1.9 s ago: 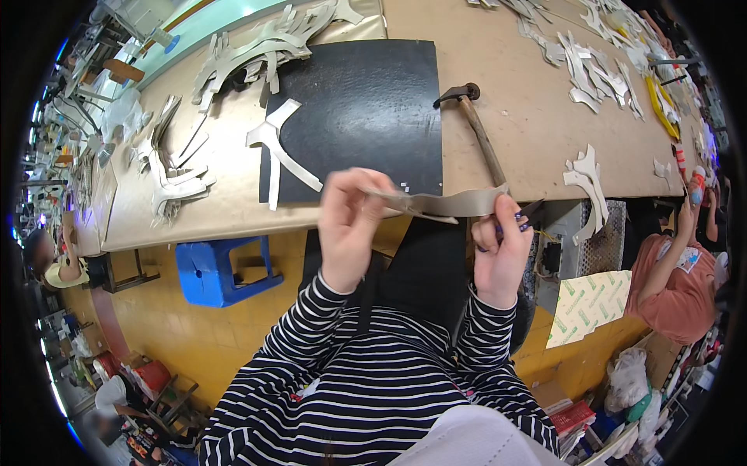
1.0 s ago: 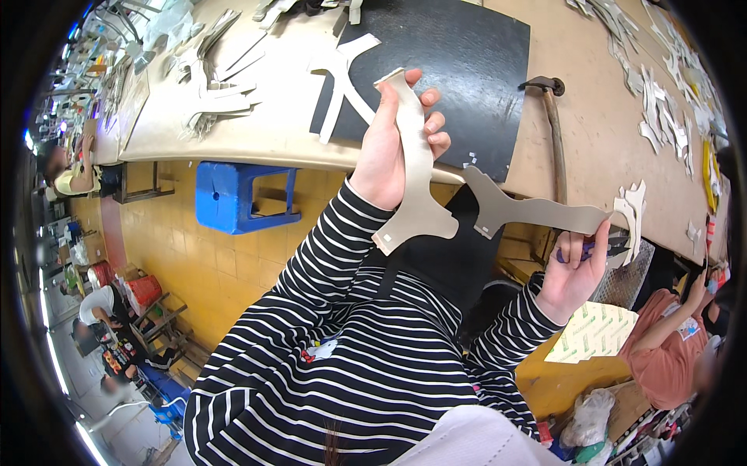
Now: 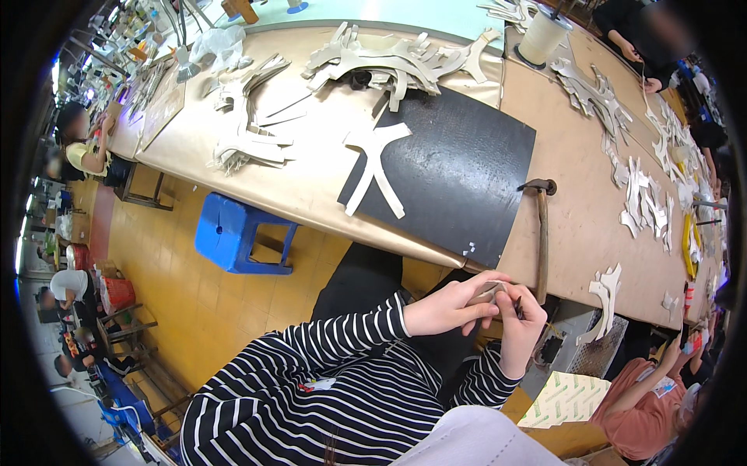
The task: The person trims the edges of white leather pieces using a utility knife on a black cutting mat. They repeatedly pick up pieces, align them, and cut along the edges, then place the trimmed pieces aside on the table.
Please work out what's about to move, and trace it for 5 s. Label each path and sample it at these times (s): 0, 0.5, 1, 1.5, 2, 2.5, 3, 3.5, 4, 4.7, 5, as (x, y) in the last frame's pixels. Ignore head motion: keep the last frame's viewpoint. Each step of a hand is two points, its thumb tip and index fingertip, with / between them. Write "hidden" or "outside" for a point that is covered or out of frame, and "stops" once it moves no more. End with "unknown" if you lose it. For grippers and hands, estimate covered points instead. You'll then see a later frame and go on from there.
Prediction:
wide Y-shaped leather piece: (481, 298) (477, 293) (475, 286) (436, 227) (452, 218) (504, 222) (481, 220) stops
wide Y-shaped leather piece: (488, 304) (472, 308) (456, 311) (412, 269) (429, 254) (484, 253) (462, 234) stops
purple thread snips: (518, 308) (513, 301) (522, 283) (512, 241) (515, 285) (587, 336) (530, 229) hidden hidden hidden hidden
left hand: (494, 309)/(508, 279) (488, 306)/(503, 279) (473, 298)/(483, 303) (438, 224)/(450, 221) (455, 218)/(460, 209) (497, 228)/(498, 210) (390, 152)/(387, 133) (348, 133)/(348, 128) (354, 130)/(355, 128) (360, 130)/(361, 128) (381, 112)/(374, 89)
right hand: (500, 295)/(499, 288) (494, 290)/(493, 289) (504, 271)/(503, 269) (497, 236)/(513, 221) (505, 272)/(511, 263) (608, 323)/(610, 308) (524, 231)/(534, 217) (495, 129)/(498, 105) (384, 87)/(378, 51) (386, 57)/(385, 54) (389, 79)/(396, 58)

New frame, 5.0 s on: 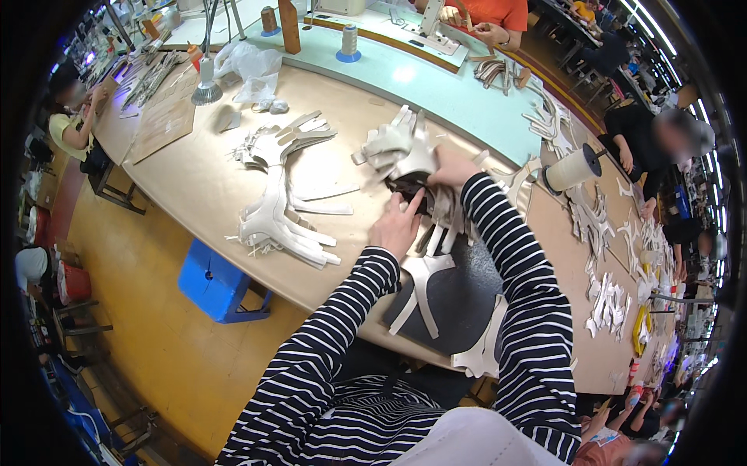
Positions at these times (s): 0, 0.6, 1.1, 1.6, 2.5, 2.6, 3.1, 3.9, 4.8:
bundle of white leather pieces: (426, 163) (428, 158) (496, 119) (609, 156) (655, 360) (650, 372) (622, 436) (614, 228) (574, 189)
curved forked leather piece: (516, 182) (516, 182) (516, 182) (516, 182) (478, 208) (476, 206) (420, 145) (425, 152) (425, 152)
left hand: (418, 218)/(417, 193) (403, 211)/(395, 214) (398, 207)/(392, 213) (399, 199)/(391, 198) (480, 192)/(481, 190) (474, 184)/(473, 181) (423, 143)/(405, 123) (489, 220)/(489, 210) (500, 222)/(497, 205)
right hand: (430, 181)/(438, 156) (428, 168)/(436, 148) (497, 146)/(497, 116) (619, 146)/(609, 133) (673, 367)/(695, 324) (669, 384)/(692, 343) (629, 446)/(654, 416) (590, 229)/(591, 218) (573, 197)/(587, 173)

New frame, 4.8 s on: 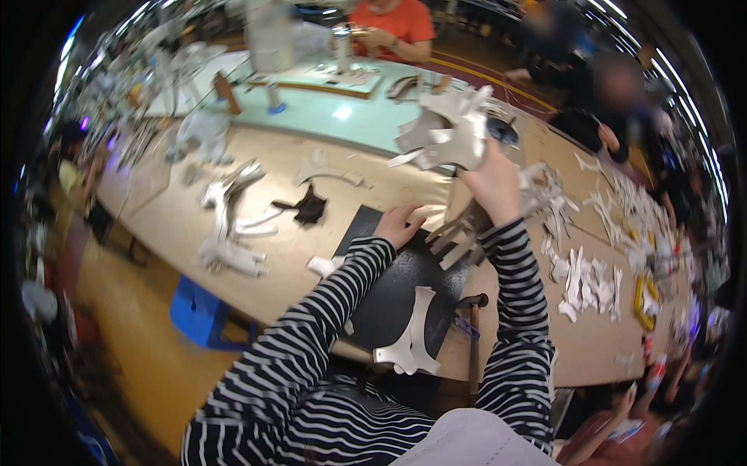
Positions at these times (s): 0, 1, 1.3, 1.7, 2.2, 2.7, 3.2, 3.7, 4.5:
bundle of white leather pieces: (473, 163) (237, 256) (275, 256) (361, 257) (404, 261) (386, 324) (404, 222) (521, 268) (548, 194)
rubber band: hidden hidden (407, 185) (478, 241) (537, 278) (355, 409) (409, 258) (491, 294) hidden
left hand: (421, 220)/(419, 206) (204, 260)/(221, 255) (245, 255)/(286, 236) (356, 278)/(400, 261) (420, 317)/(421, 322) (427, 357)/(434, 362) (429, 283)/(441, 265) (420, 359)/(460, 339) (294, 280)/(298, 282)
right hand: (469, 171)/(483, 143) (399, 195)/(404, 193) (406, 183)/(409, 182) (477, 239)/(478, 223) (544, 278)/(532, 198) (389, 439)/(320, 361) (474, 304)/(475, 261) (571, 255)/(555, 228) (578, 194)/(571, 189)

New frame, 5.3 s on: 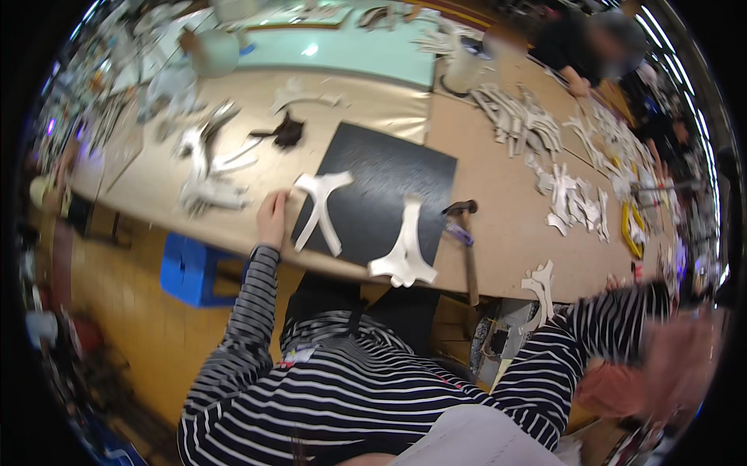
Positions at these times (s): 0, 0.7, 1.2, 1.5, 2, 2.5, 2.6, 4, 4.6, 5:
wide Y-shaped leather piece: (412, 241) (412, 241) (412, 241) (412, 241) (412, 260) (412, 257) (413, 258) (397, 279) (396, 279) (391, 271)
wide Y-shaped leather piece: (397, 254) (397, 254) (397, 254) (394, 257) (395, 271) (400, 281) (399, 282) (399, 294) (398, 296) (394, 286)
purple thread snips: (458, 233) (458, 233) (458, 233) (453, 226) (493, 263) (467, 279) (465, 282) (426, 284) (426, 286) (442, 276)
thin Y-shaped leather piece: (322, 198) (328, 185) (321, 172) (314, 176) stops
thin Y-shaped leather piece: (309, 226) (320, 203) (304, 177) (296, 199) stops
left hand: (282, 195)/(286, 193) (337, 188)/(320, 168) (325, 177)/(310, 161) (404, 225)/(389, 204) (412, 227)/(412, 219) (418, 238)/(411, 221) (418, 238)/(413, 223) (404, 284)/(409, 277) (402, 287)/(408, 280) (399, 276)/(399, 268)
right hand: (623, 240)/(616, 213) (490, 350)/(484, 330) (555, 368)/(580, 359) (461, 233)/(465, 218) (487, 261)/(479, 259) (477, 269)/(462, 277) (476, 272)/(461, 279) (424, 289)/(420, 280) (423, 291)/(420, 282) (439, 280)/(437, 270)

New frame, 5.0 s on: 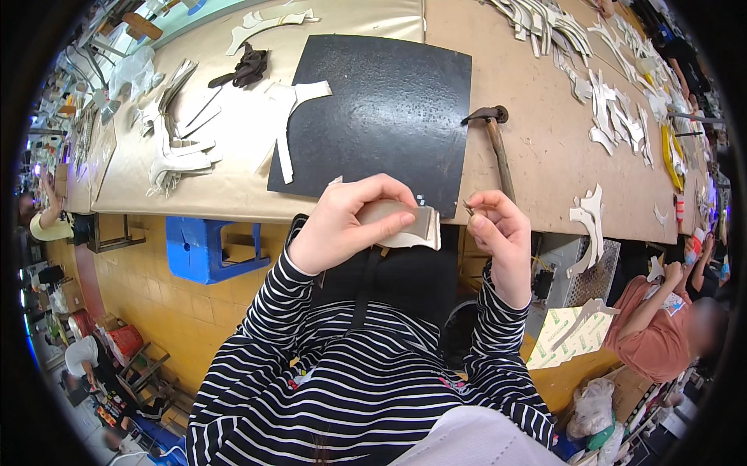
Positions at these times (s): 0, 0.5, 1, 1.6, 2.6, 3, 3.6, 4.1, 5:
wide Y-shaped leather piece: (388, 218) (386, 208) (429, 261) (430, 267) (423, 265) (394, 230) (379, 252) (378, 256) (378, 266)
wide Y-shaped leather piece: (399, 239) (398, 223) (453, 220) (451, 226) (445, 223) (407, 221) (379, 274) (379, 280) (382, 293)
purple thread snips: (472, 213) (459, 220) (470, 206) (472, 214) (466, 213) (480, 199) (428, 247) (423, 253) (421, 268)
left hand: (408, 220)/(408, 207) (400, 201)/(396, 187) (436, 224)/(421, 206) (440, 232)/(425, 215) (435, 225)/(420, 207) (416, 203)/(410, 186) (403, 255)/(407, 244) (401, 264)/(403, 254) (397, 278)/(403, 268)
right hand: (468, 220)/(464, 205) (461, 222)/(457, 206) (480, 207)/(472, 186) (480, 214)/(474, 201) (480, 209)/(472, 202) (486, 175)/(489, 151) (435, 247)/(419, 239) (427, 255)/(417, 251) (426, 270)/(416, 265)

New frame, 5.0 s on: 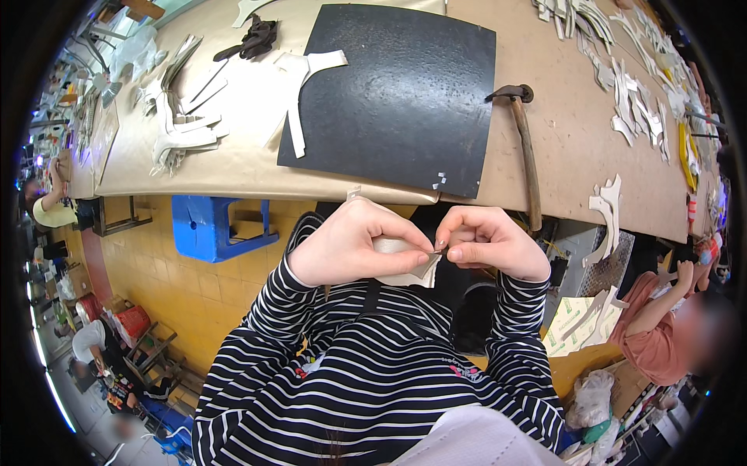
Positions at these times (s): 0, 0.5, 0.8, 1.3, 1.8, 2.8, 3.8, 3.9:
wide Y-shaped leather piece: (397, 248) (396, 249) (393, 228) (384, 80) (387, 85) (388, 78) stops
wide Y-shaped leather piece: (403, 278) (402, 278) (398, 255) (388, 88) (376, 93) (385, 110) (393, 113) (394, 117)
purple thread snips: (444, 252) (442, 253) (491, 180) (521, 151) (542, 130) stops
thin Y-shaped leather piece: (296, 78) (296, 78) (296, 78) (296, 78) (288, 69) (440, 153) (449, 157) (449, 157)
thin Y-shaped leather piece: (279, 113) (279, 113) (279, 113) (279, 113) (296, 104) (330, 88) (297, 80) (297, 80)
wooden-handled hammer: (526, 149) (526, 149) (526, 149) (553, 122) stops
left hand: (417, 261)/(423, 251) (415, 262)/(423, 250) (419, 234)/(423, 221) (411, 80)/(417, 49) (279, 86)/(272, 77) (381, 126)/(374, 98) (399, 117)/(394, 104) (399, 116)/(395, 105)
right hand: (449, 255)/(438, 248) (444, 255)/(437, 249) (482, 166)/(477, 157) (538, 119)/(542, 107) (437, 95)/(438, 71) (447, 156)/(444, 132) (465, 166)/(495, 142) (467, 164)/(496, 143)

